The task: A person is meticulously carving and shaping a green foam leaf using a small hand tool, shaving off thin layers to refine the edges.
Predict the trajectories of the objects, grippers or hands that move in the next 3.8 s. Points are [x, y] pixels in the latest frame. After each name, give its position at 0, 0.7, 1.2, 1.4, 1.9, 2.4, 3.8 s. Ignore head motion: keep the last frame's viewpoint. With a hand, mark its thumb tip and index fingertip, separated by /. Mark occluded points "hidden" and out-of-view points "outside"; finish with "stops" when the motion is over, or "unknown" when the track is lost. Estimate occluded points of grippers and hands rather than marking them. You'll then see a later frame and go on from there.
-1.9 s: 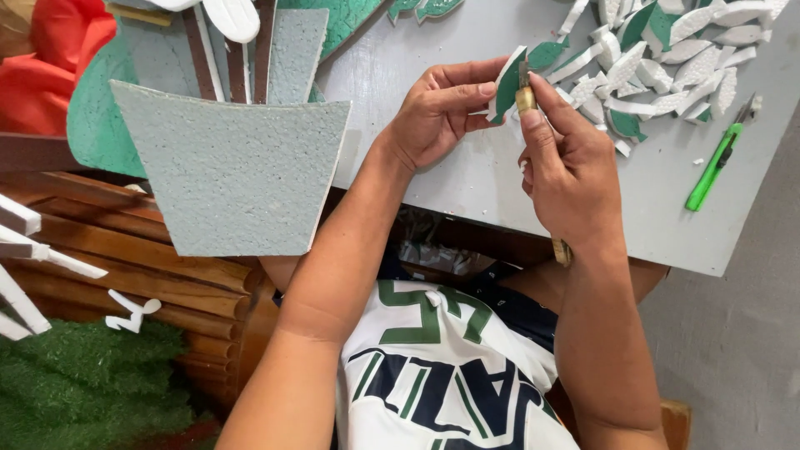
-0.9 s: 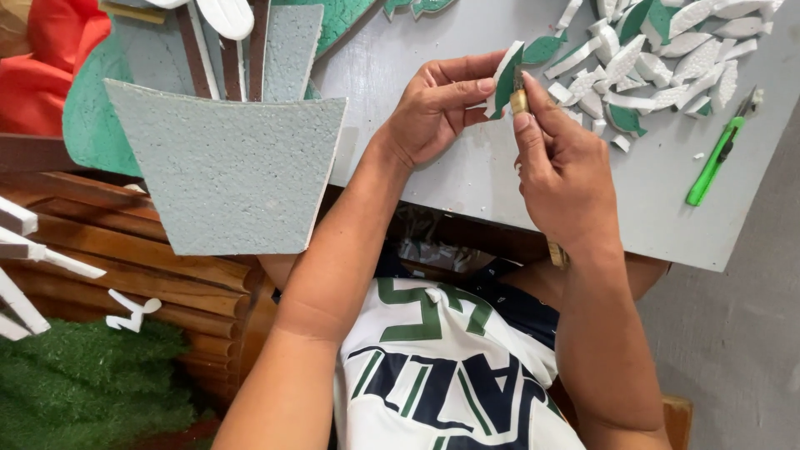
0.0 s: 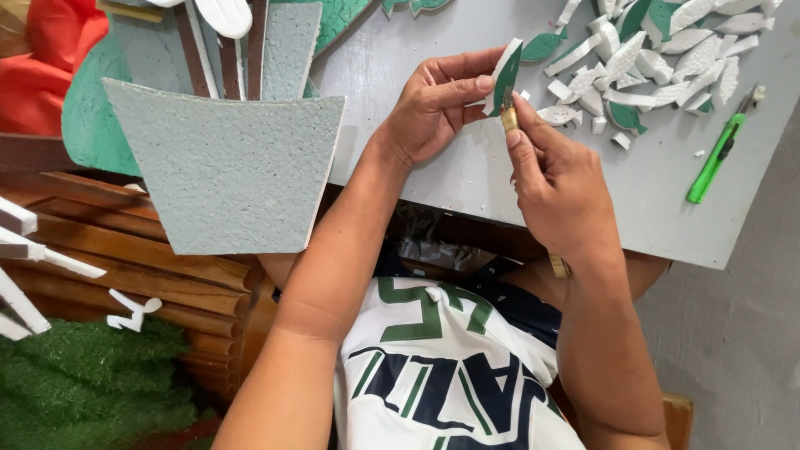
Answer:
wooden-handled carving knife: [511, 124] [525, 104] [518, 105] [516, 109] [537, 119] [528, 131] [513, 130]
right hand: [516, 135]/[505, 94] [527, 116]/[527, 65] [520, 116]/[520, 67] [518, 123]/[515, 72] [534, 133]/[541, 81] [531, 141]/[518, 110] [517, 138]/[505, 100]

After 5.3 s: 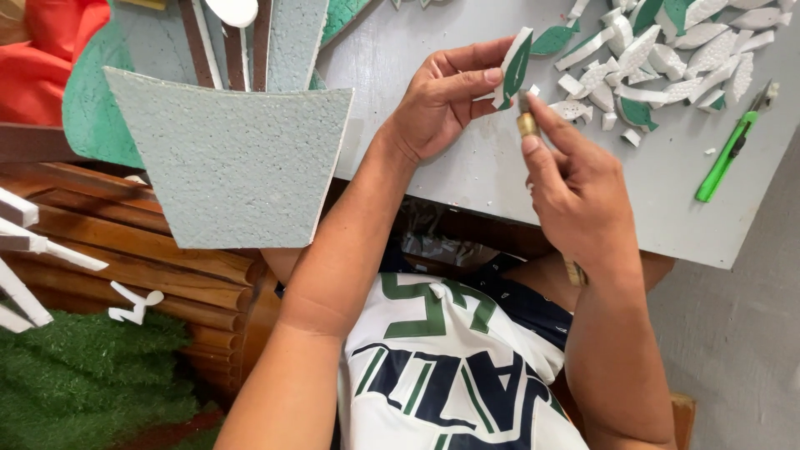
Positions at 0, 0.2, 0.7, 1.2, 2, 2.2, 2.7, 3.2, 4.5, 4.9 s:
green foam leaf: [515, 67] [514, 71] [515, 71] [516, 70] [517, 72] [518, 73] [513, 66] [516, 63] [521, 74] [525, 82]
wooden-handled carving knife: [529, 129] [535, 123] [525, 122] [525, 122] [522, 130] [538, 132] [516, 153] [519, 159] [566, 119] [576, 110]
left hand: [501, 77]/[521, 43] [499, 76]/[522, 48] [502, 79]/[522, 48] [502, 79]/[523, 47] [504, 79]/[527, 51] [504, 80]/[527, 49] [499, 79]/[518, 39] [504, 77]/[520, 44] [508, 86]/[526, 38] [512, 90]/[538, 45]
right hand: [531, 140]/[523, 95] [534, 136]/[532, 92] [531, 130]/[523, 101] [531, 130]/[522, 97] [526, 144]/[525, 105] [540, 143]/[536, 102] [494, 162]/[523, 85] [487, 152]/[531, 85] [533, 118]/[539, 95] [553, 88]/[544, 87]

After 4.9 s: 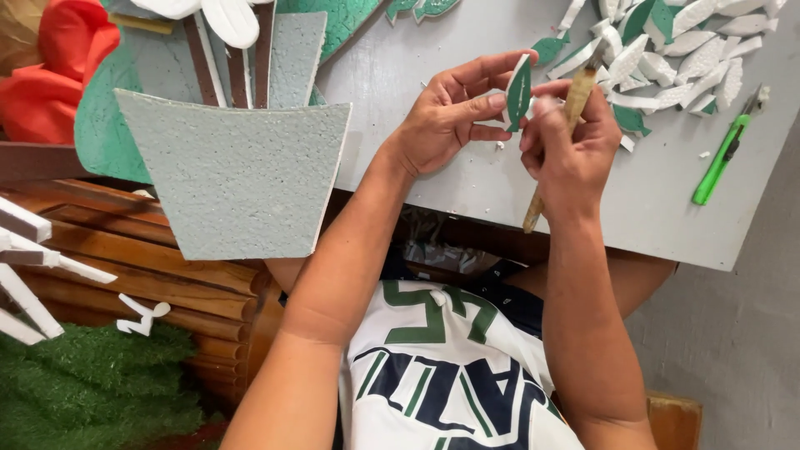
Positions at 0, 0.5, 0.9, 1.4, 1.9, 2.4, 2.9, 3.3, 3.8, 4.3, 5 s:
wooden-handled carving knife: [569, 119] [560, 132] [523, 136] [521, 135] [519, 136] [521, 144] [552, 137] [565, 128] [530, 141] [523, 132] [522, 131]
left hand: [506, 100]/[530, 57] [501, 90]/[517, 47] [496, 90]/[517, 55] [499, 93]/[523, 61] [502, 96]/[525, 65] [506, 104]/[533, 78] [503, 100]/[525, 67] [505, 107]/[534, 84] [497, 99]/[521, 69] stops
right hand: [545, 97]/[537, 97] [569, 114]/[537, 92] [525, 143]/[517, 108] [525, 142]/[518, 116] [523, 142]/[512, 121] [531, 149]/[522, 126] [535, 130]/[541, 115] [513, 122]/[550, 91] [521, 151]/[534, 105] [522, 140]/[526, 102] [522, 140]/[527, 102]

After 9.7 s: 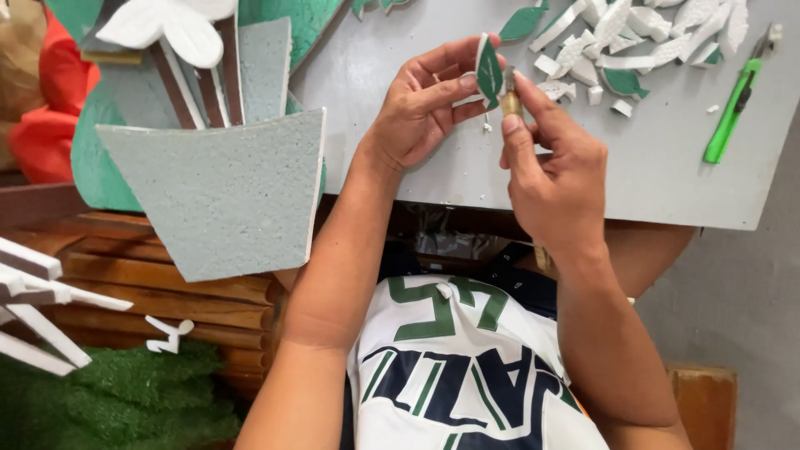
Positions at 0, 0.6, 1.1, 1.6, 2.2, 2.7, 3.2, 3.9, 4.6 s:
right hand: [512, 121]/[515, 74] [503, 116]/[507, 71] [503, 115]/[508, 71] [500, 119]/[506, 73] [512, 116]/[515, 73] [505, 113]/[508, 69] [505, 112]/[507, 70] [504, 130]/[499, 81] [507, 117]/[510, 70]

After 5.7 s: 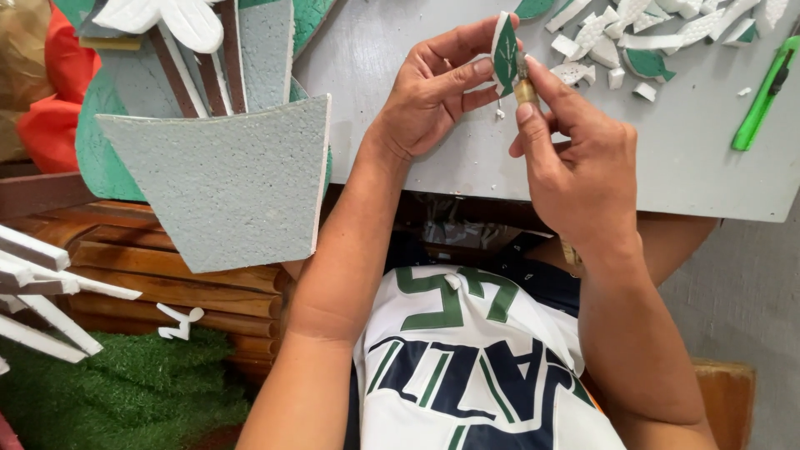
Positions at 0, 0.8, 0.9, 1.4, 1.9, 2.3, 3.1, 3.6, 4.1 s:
right hand: [528, 108]/[524, 59] [539, 114]/[544, 64] [529, 109]/[535, 63] [520, 108]/[523, 59] [520, 108]/[525, 58] [519, 111]/[522, 60] [525, 109]/[529, 59] [523, 109]/[528, 59] [522, 112]/[522, 62]

